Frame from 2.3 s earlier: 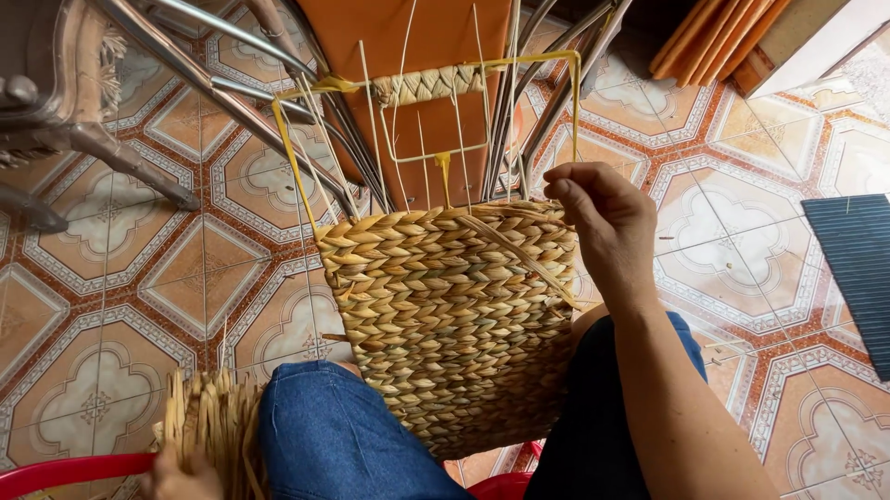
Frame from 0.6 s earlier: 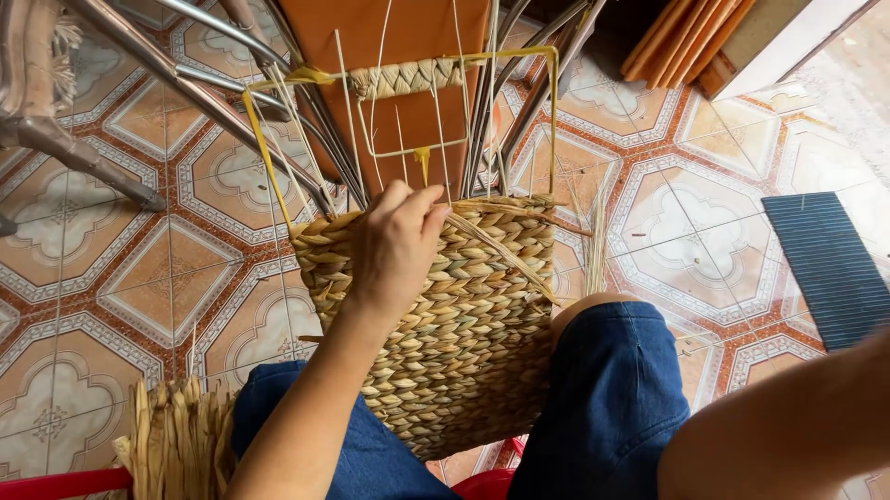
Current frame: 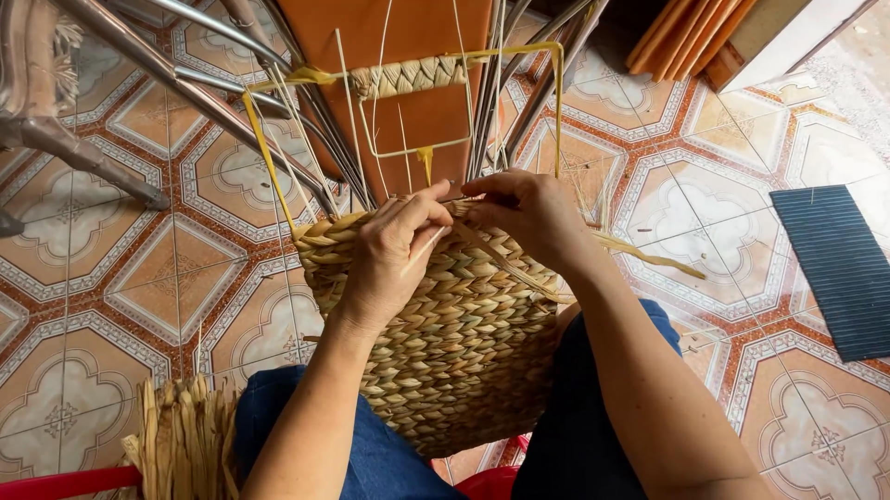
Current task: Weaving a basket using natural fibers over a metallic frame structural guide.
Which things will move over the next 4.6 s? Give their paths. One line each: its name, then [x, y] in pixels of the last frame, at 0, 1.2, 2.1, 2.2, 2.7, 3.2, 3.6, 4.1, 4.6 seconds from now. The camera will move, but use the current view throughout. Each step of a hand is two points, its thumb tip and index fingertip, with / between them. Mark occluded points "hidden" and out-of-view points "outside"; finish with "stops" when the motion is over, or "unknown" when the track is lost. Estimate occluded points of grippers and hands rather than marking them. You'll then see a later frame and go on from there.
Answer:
woven basket panel on metal frame: [439, 285] [446, 284] [440, 281] [438, 284] [457, 285] [437, 282] [444, 290] [439, 288] [437, 284]
dried fiber strand: [626, 250] [636, 255] [512, 199] [513, 203] [510, 202] [575, 206] [579, 164] [616, 155] [604, 177]
left hand: [447, 224]/[441, 218] [469, 200]/[460, 205] [483, 199]/[492, 185] [479, 191]/[488, 187] [471, 186]/[458, 162] [468, 190]/[465, 164] [479, 199]/[472, 201] [481, 203]/[478, 203] [482, 210]/[483, 202]
right hand: [475, 211]/[469, 192] [497, 188]/[496, 182] [534, 205]/[533, 188] [534, 205]/[540, 201] [520, 245]/[534, 206] [523, 213]/[532, 204] [525, 209]/[530, 199] [519, 200]/[517, 186] [526, 202]/[517, 186]

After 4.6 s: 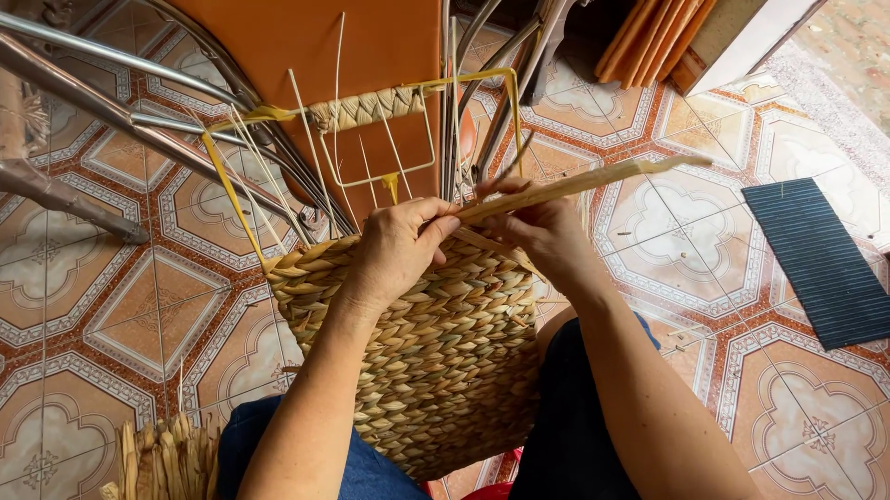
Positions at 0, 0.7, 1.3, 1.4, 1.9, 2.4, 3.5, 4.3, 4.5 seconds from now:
dried fiber strand: [570, 185] [545, 163] [503, 214] [495, 215] [553, 215] hidden hidden hidden hidden
left hand: [454, 224]/[456, 216] [453, 216]/[448, 206] [475, 219]/[476, 208] [475, 213]/[475, 208] [466, 201]/[452, 182] [476, 212]/[481, 208] [487, 211]/[492, 211] [266, 277]/[273, 268] [278, 289]/[302, 279]
right hand: [497, 214]/[487, 198] [475, 203]/[465, 190] [501, 226]/[511, 194] [501, 224]/[514, 202] [479, 252]/[497, 233] [505, 219]/[502, 210] [507, 214]/[513, 196] [508, 213]/[521, 208] [509, 215]/[522, 208]

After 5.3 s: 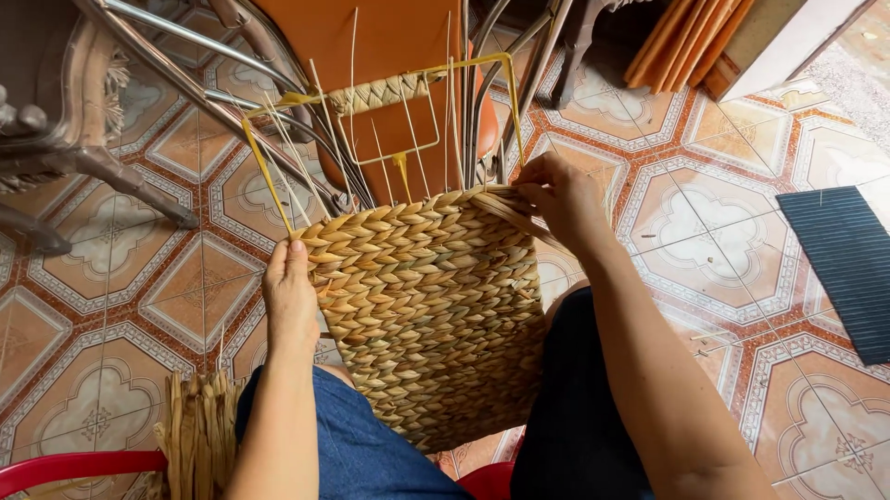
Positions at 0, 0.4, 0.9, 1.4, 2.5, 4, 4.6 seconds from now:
woven basket panel on metal frame: [424, 278] [422, 276] [427, 271] [418, 271] [420, 263] [415, 268] [423, 258]
left hand: [294, 241]/[312, 235] [299, 242]/[312, 244] [300, 241]/[309, 247] [201, 409]/[185, 411] [172, 441]/[160, 445] [482, 185]/[480, 173] [480, 206]/[476, 198]
right hand: [522, 187]/[524, 182] [537, 170]/[532, 174] [527, 186]/[532, 182] [529, 181]/[528, 182] [528, 183]/[527, 181] [634, 141]/[623, 108] [497, 189]/[492, 172]

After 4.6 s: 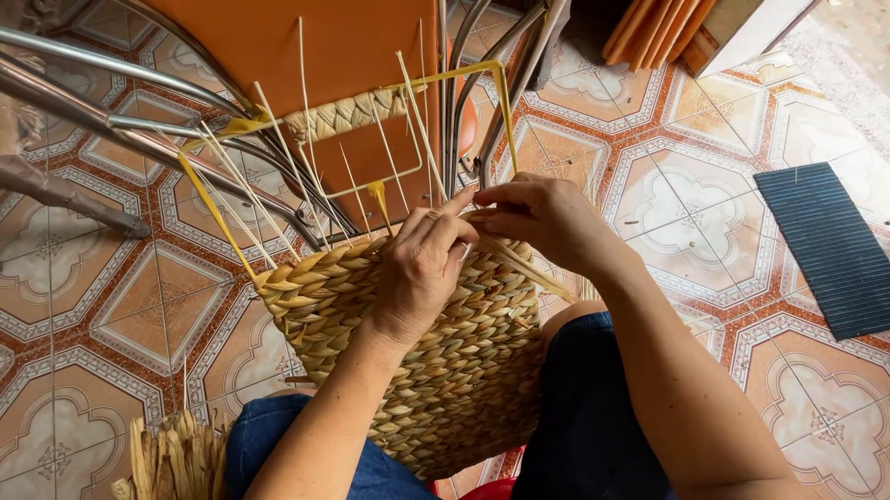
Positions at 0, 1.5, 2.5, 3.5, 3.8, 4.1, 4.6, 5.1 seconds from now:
woven basket panel on metal frame: [410, 306] [416, 306] [404, 303] [407, 289] [402, 294] [399, 292] stops
long dried fiber strand: [480, 215] [596, 201] [517, 207] [523, 122] [574, 97] [517, 145] [511, 164] [464, 79]
left hand: [470, 241]/[466, 235] [483, 210]/[485, 198] [504, 206]/[486, 172] [521, 196]/[507, 195] [511, 194]/[498, 197] [503, 178]/[496, 199] [504, 186]/[500, 203] [489, 169]/[485, 173]
right hand: [487, 219]/[480, 198] [505, 214]/[513, 200] [525, 232]/[547, 208] [522, 162]/[513, 154] [495, 173]/[505, 165] [528, 177]/[508, 166] [516, 154]/[510, 162] [551, 163]/[551, 164]

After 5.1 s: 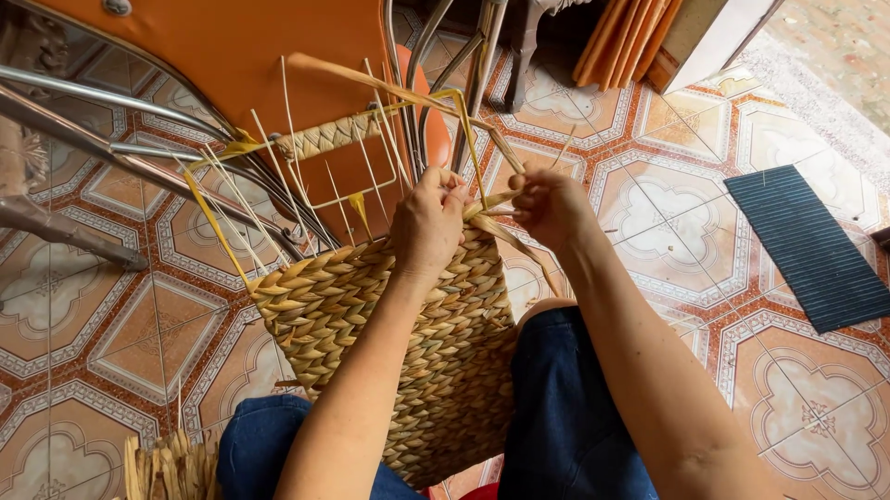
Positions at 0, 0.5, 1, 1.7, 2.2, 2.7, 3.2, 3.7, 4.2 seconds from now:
long dried fiber strand: [438, 106] [531, 196] [483, 202] [464, 345] [527, 339] [565, 332] [569, 322] [565, 319] [538, 334]
left hand: [463, 185]/[459, 189] [456, 187]/[446, 175] [496, 207]/[483, 198] [482, 188]/[483, 188] [485, 200]/[473, 198] [471, 177]/[462, 174] [468, 268]/[482, 269] [427, 326]/[443, 310] [452, 210]/[459, 192]
right hand: [523, 178]/[523, 179] [583, 162]/[568, 164] [502, 215]/[481, 161] [504, 214]/[503, 207] [493, 198]/[497, 196] [490, 213]/[473, 197] [483, 213]/[474, 203] [480, 212]/[470, 197] [474, 203]/[466, 192]

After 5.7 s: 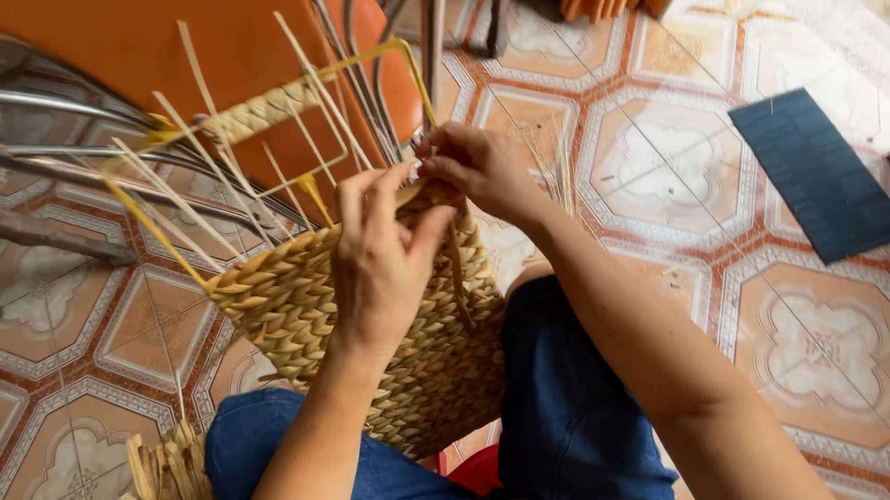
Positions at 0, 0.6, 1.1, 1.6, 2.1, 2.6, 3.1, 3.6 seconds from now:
woven basket panel on metal frame: [355, 299] [399, 271] [419, 192] [412, 196] [398, 218] [363, 265] [309, 316] [301, 342]
thin pale reed stick: hidden hidden hidden hidden hidden [613, 302] [620, 170] hidden
left hand: [445, 211]/[405, 171] [457, 193]/[456, 179] [467, 164]/[467, 147] [449, 170]/[449, 157] [443, 180]/[442, 165] [425, 189]/[423, 174] [377, 224]/[373, 193] [423, 256]/[417, 225]
right hand: [427, 162]/[423, 147] [617, 256]/[619, 247] [608, 365]/[619, 355] [615, 350]/[621, 348] [592, 340]/[599, 338] [616, 283]/[612, 283] [632, 223]/[623, 221] [473, 257]/[468, 252]

